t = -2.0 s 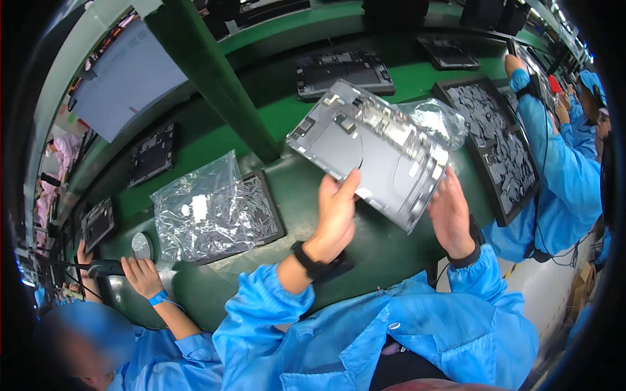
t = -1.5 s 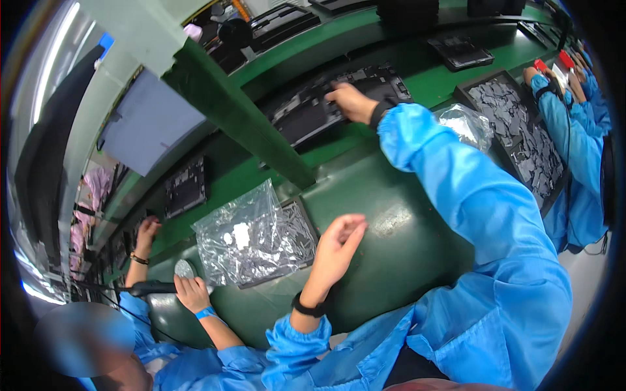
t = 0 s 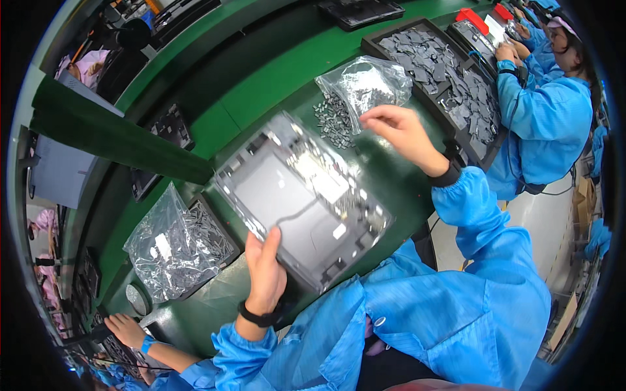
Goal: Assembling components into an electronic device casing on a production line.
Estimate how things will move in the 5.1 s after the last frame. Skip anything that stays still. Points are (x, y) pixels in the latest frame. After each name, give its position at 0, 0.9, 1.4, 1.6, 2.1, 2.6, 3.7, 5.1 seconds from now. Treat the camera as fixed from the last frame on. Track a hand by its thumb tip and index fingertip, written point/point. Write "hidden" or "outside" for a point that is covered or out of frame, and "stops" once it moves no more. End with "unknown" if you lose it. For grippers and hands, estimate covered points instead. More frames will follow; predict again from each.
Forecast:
gray tablet casing with circuit board: (301, 200) (307, 225) stops
flat gray plastic cover plate: hidden (294, 168) (300, 189) (312, 200) (305, 203) stops
small dark plastic insert: hidden hidden hidden hidden hidden (301, 142) (299, 157) hidden
thin gray button strip: hidden hidden hidden hidden hidden (225, 245) (268, 205) (288, 156)
left hand: (275, 226)/(269, 208) (276, 192)/(276, 175) (276, 204)/(278, 183) (275, 229)/(276, 209) (223, 249)/(219, 244) (222, 248)/(218, 247) (259, 209)/(265, 202) (280, 166)/(277, 170)
right hand: (370, 122)/(362, 118) (317, 170)/(306, 158) (327, 188)/(311, 172) (335, 213)/(321, 194) (325, 126)/(324, 121) (307, 142)/(308, 139) (306, 146)/(293, 135) (301, 154)/(304, 151)

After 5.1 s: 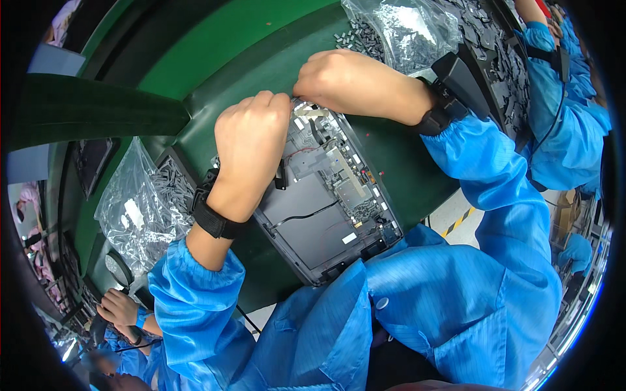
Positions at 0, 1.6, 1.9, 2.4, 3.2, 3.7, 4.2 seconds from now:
flat gray plastic cover plate: (309, 164) (309, 164) (309, 164) (313, 138) (306, 108) stops
left hand: (280, 113)/(276, 117) (294, 180)/(299, 153) (284, 171)/(279, 143) (303, 124)/(309, 115) (284, 108)/(286, 99) (283, 109)/(288, 98) (280, 117)/(289, 96)
right hand: (312, 98)/(315, 94) (331, 152)/(330, 145) (342, 145)/(348, 140) (348, 140)/(334, 129) (339, 127)/(315, 119) (331, 132)/(323, 115) (332, 133)/(333, 129)

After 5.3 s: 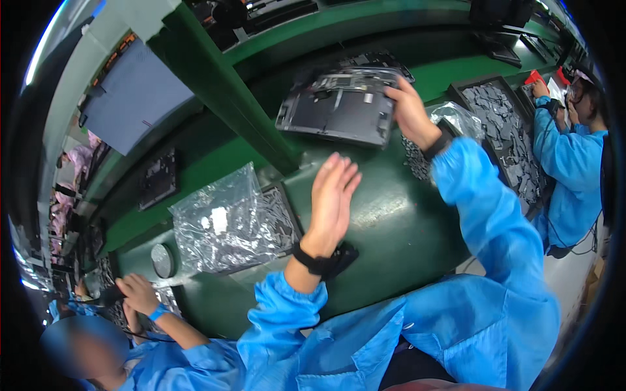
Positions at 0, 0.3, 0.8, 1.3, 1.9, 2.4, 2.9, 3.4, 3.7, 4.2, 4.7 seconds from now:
gray tablet casing with circuit board: (337, 108) (264, 113) (257, 126) stops
gray tablet casing with circuit board: (381, 66) (381, 66) (351, 83) (373, 145) (377, 243) stops
flat gray plastic cover plate: hidden hidden hidden hidden (381, 184) (393, 218) (383, 221) stops
left hand: (337, 161)/(340, 156) (331, 206)/(332, 195) (354, 181)/(354, 172) (350, 155)/(346, 151) (342, 260)/(336, 247) (271, 235)/(268, 229) (272, 232)/(271, 227) (271, 233)/(270, 226) (271, 230)/(269, 226) (267, 227)/(266, 224) (282, 232)/(282, 221)
right hand: (383, 91)/(378, 78) (297, 77)/(292, 77) (383, 74)/(393, 74) (431, 169)/(428, 153) (387, 190)/(381, 166) (397, 212)/(397, 207) (411, 156)/(411, 153) (402, 167)/(399, 160) (391, 181)/(390, 177) stops

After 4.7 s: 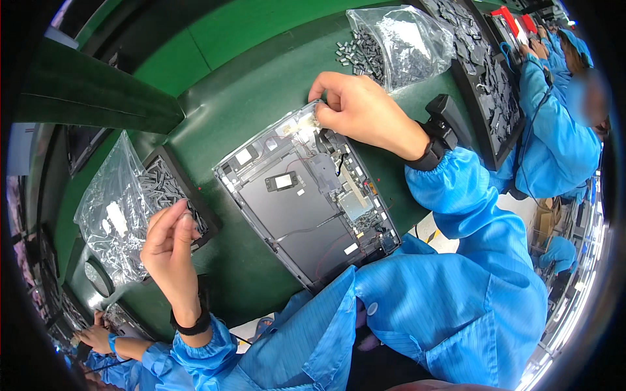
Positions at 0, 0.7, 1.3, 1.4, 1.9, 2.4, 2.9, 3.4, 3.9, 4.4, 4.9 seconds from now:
flat gray plastic cover plate: (323, 171) (323, 171) (323, 171) (323, 171) (323, 171) (323, 171) (317, 163) (307, 123) (308, 121) stops
thin gray button strip: (187, 210) (284, 161) (321, 91) (312, 103) (297, 110) (296, 110) hidden hidden hidden hidden hidden
left hand: (183, 218)/(179, 201) (274, 183)/(262, 145) (273, 126)/(271, 112) (278, 123)/(275, 111) (289, 118)/(281, 118) (287, 122)/(280, 124) (284, 122)/(282, 117) (283, 123)/(279, 120) (286, 123)/(276, 127) (287, 122)/(280, 122) (291, 125)/(279, 130)
right hand: (324, 111)/(323, 103) (309, 153)/(301, 144) (329, 88)/(321, 83) (322, 101)/(324, 93) (311, 108)/(316, 102) (319, 113)/(318, 106) (348, 183)/(331, 162) (343, 149)/(323, 133) (343, 143)/(324, 127) (340, 149)/(326, 129) (343, 149)/(331, 131)

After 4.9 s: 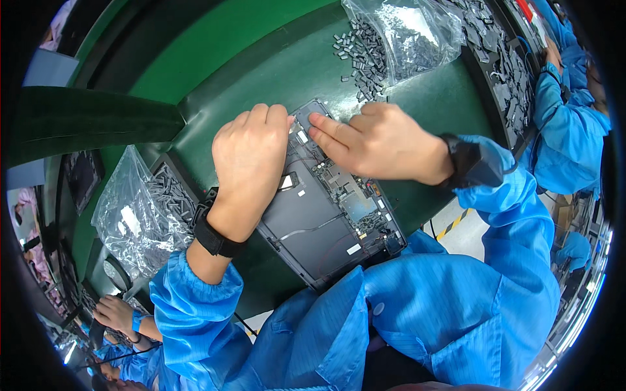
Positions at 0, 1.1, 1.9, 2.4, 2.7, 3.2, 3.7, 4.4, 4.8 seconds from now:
gray tablet casing with circuit board: (317, 195) (318, 198) (169, 1) (115, 65) stops
gray tablet casing with circuit board: hidden outside outside outside outside (302, 81) (319, 202) (319, 187) (319, 187)
flat gray plastic cover plate: hidden hidden hidden hidden hidden hidden (311, 127) (334, 172) (337, 176)
left hand: (289, 124)/(276, 130) (277, 246)/(250, 216) (263, 110)/(255, 82) (267, 158)/(266, 139) (287, 123)/(288, 107) (235, 88)/(259, 74) (253, 193)/(279, 178) (189, 217)/(183, 206) (187, 213)/(183, 212)
right hand: (344, 147)/(330, 128) (370, 197)/(365, 148) outside outside outside (414, 121)/(405, 85) (338, 135)/(316, 114) (350, 185)/(338, 167) (358, 80)/(357, 74)

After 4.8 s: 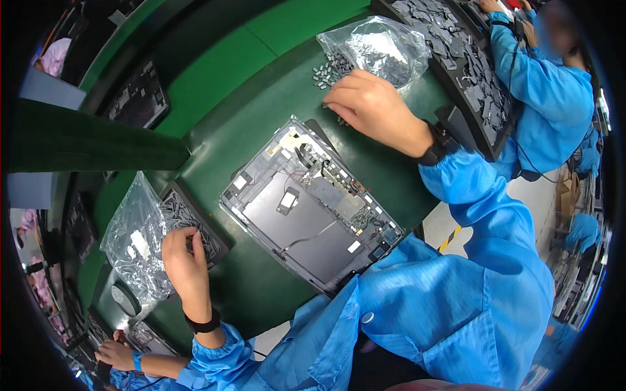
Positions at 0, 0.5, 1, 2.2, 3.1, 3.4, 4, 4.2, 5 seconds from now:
small dark plastic insert: hidden (320, 100) (296, 122) (296, 126) hidden hidden hidden hidden hidden
thin gray button strip: hidden (187, 228) (213, 231) (256, 224) (287, 192) (293, 117) (279, 134) stops
left hand: (195, 237)/(191, 236) (187, 233)/(183, 231) (207, 234)/(203, 226) (247, 228)/(256, 220) (279, 203)/(256, 175) (274, 174)/(266, 156) (272, 143)/(268, 143) (269, 146)/(267, 148) (272, 147)/(266, 151)
right hand: (337, 107)/(335, 102) (332, 105)/(332, 102) (302, 125)/(305, 123) (305, 124)/(299, 119) (297, 187)/(284, 184) (294, 128)/(288, 128) (287, 129)/(293, 123) (290, 130)/(287, 124) (293, 131)/(300, 124)

